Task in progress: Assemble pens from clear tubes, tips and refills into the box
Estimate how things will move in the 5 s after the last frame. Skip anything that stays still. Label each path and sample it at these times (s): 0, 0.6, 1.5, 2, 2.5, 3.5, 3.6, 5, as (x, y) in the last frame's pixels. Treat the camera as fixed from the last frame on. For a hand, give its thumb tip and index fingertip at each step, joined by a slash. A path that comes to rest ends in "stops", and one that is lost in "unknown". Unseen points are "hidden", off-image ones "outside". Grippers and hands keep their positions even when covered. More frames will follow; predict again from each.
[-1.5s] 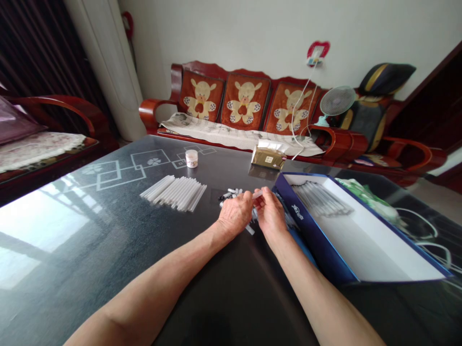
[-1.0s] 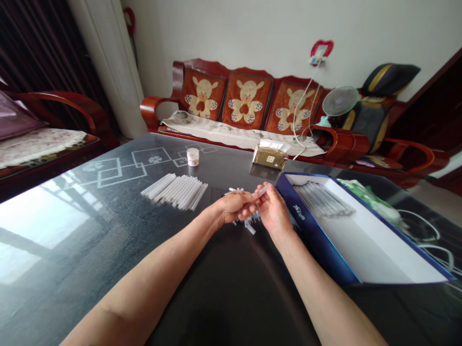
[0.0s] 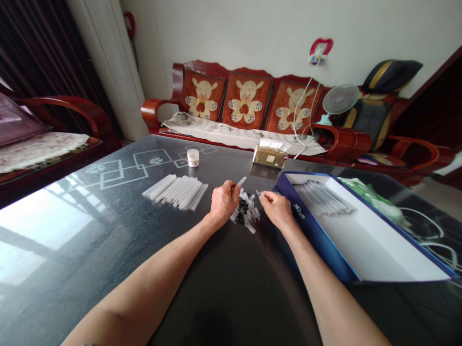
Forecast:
translucent pen barrel: (236, 187) (237, 185) (155, 180) hidden hidden hidden hidden hidden
pile of pen caps and black tips: (245, 210) (245, 210) (245, 210) (245, 210) (242, 208) (234, 211) (232, 213) (239, 213)
left hand: (239, 186)/(237, 189) (238, 183)/(236, 185) (159, 175)/(156, 179) (156, 171)/(156, 176) (237, 189)/(237, 182) (229, 193)/(234, 190) (229, 193)/(233, 190) (231, 185)/(233, 185)
right hand: (262, 195)/(261, 195) (257, 198)/(253, 198) (255, 199)/(252, 199) (256, 198)/(252, 199) (245, 199)/(245, 189) (235, 215)/(241, 196) (231, 230)/(241, 202) (283, 179)/(279, 183)

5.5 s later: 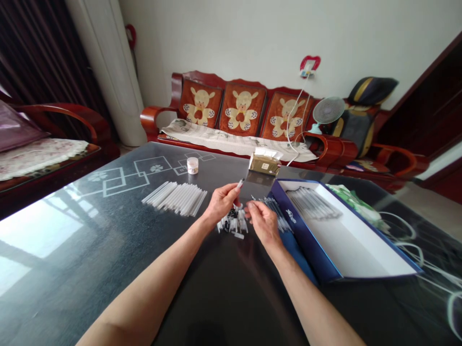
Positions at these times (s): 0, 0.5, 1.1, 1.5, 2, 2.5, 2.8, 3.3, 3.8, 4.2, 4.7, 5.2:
translucent pen barrel: (235, 192) (222, 201) (221, 200) (222, 200) (222, 200) (222, 201) (222, 201) (222, 201) (217, 201) stops
thin pen refill: hidden hidden hidden hidden hidden hidden hidden hidden hidden (243, 202) (249, 201) (257, 206)
left hand: (240, 190)/(243, 189) (244, 207)/(243, 202) (243, 205)/(240, 202) (243, 206)/(240, 203) (243, 206)/(240, 203) (243, 206)/(240, 203) (242, 207)/(240, 203) (242, 206)/(241, 203) (237, 201)/(236, 198) stops
right hand: (249, 204)/(245, 204) (249, 202)/(247, 206) (248, 203)/(247, 201) (246, 206)/(246, 202) (245, 206)/(246, 202) (246, 205)/(245, 202) (249, 203)/(245, 206) (249, 202)/(245, 206) (243, 209)/(241, 207) (248, 205)/(245, 202) (264, 200)/(264, 196) (252, 207)/(248, 204)

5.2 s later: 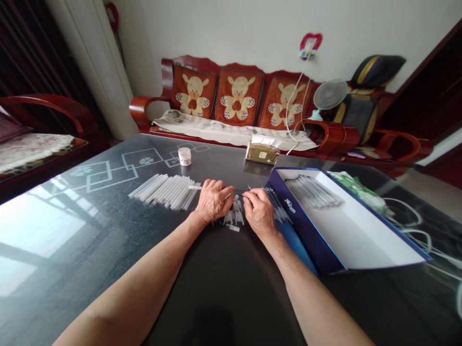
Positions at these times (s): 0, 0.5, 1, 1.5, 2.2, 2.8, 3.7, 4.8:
translucent pen barrel: (209, 190) (206, 190) (199, 188) (200, 188) (210, 187) (228, 175) (231, 189) (222, 191)
thin pen refill: (253, 196) (264, 200) hidden hidden hidden hidden hidden hidden
small black pen tip: hidden (263, 249) (256, 253) (249, 204) hidden hidden hidden hidden
left hand: (232, 195)/(234, 189) (228, 191)/(232, 185) (221, 186)/(224, 179) (221, 185)/(221, 180) (229, 191)/(232, 186) (224, 183)/(222, 183) (233, 193)/(233, 188) (229, 189)/(229, 187)
right hand: (248, 197)/(243, 195) (264, 197)/(262, 195) (253, 261)/(250, 251) (250, 207)/(245, 206) (241, 188)/(239, 187) (246, 184)/(247, 183) (242, 184)/(242, 186) (247, 189)/(245, 185)

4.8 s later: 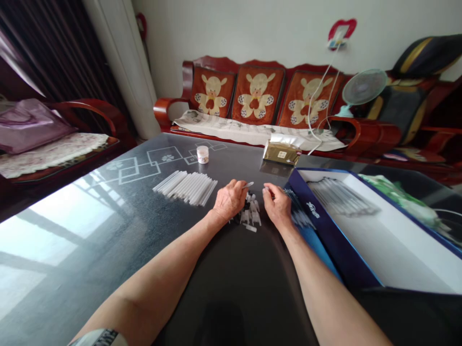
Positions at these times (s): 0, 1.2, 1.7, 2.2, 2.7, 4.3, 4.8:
pile of pen caps and black tips: (246, 211) (246, 211) (246, 211) (248, 208) (247, 203) (251, 203) (251, 203)
right hand: (265, 189)/(263, 185) (260, 193)/(257, 190) (259, 192)/(256, 192) (239, 230)/(248, 196) (234, 216)/(245, 189) unknown

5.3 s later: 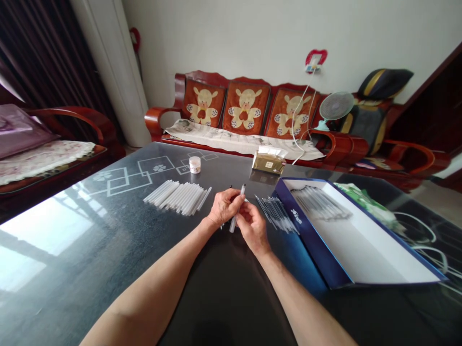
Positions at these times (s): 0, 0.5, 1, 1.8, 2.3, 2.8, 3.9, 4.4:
translucent pen barrel: (238, 209) (226, 199) (229, 199) (227, 199) (227, 199) (226, 199) (227, 200) (223, 198)
left hand: (243, 195)/(243, 197) (246, 202)/(247, 198) (249, 206)/(248, 203) (247, 205)/(245, 202) (247, 205)/(245, 202) (247, 205)/(245, 202) (246, 205)/(244, 202) (244, 202)/(242, 200)
right hand: (238, 212)/(240, 204) (258, 200)/(253, 200) (253, 201)/(250, 204) (251, 204)/(250, 203) (250, 204)/(249, 202) (251, 204)/(249, 203) (251, 204)/(251, 200) (254, 204)/(254, 202)

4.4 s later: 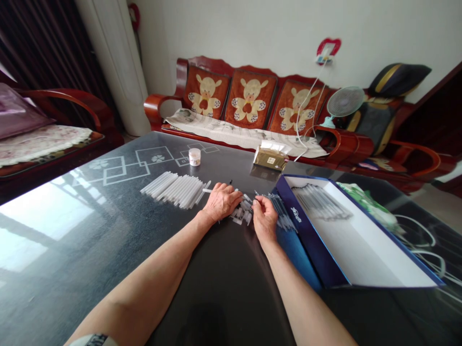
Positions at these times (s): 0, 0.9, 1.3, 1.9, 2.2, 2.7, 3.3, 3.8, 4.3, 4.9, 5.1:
translucent pen barrel: (222, 193) (224, 194) (218, 191) (217, 189) (220, 183) (232, 183) (245, 195) (241, 196) (240, 197) (246, 196) (243, 196)
thin pen refill: hidden (249, 198) (246, 197) (261, 201) (269, 203) hidden hidden hidden hidden hidden hidden
left hand: (243, 198)/(241, 196) (245, 201)/(247, 196) (242, 197)/(239, 196) (234, 192)/(241, 186) (235, 181)/(240, 175) (221, 170)/(214, 169) (245, 196)/(242, 198) (246, 197)/(245, 195) (244, 197)/(243, 198) (248, 196)/(248, 197) (248, 197)/(245, 197)
right hand: (254, 200)/(254, 198) (255, 200)/(253, 200) (255, 203)/(256, 192) (261, 203)/(257, 199) (272, 203)/(270, 201) (255, 190)/(250, 194) (262, 190)/(263, 189) (260, 189)/(259, 189) (255, 190)/(255, 194) (262, 186)/(258, 187) (257, 188)/(257, 193)

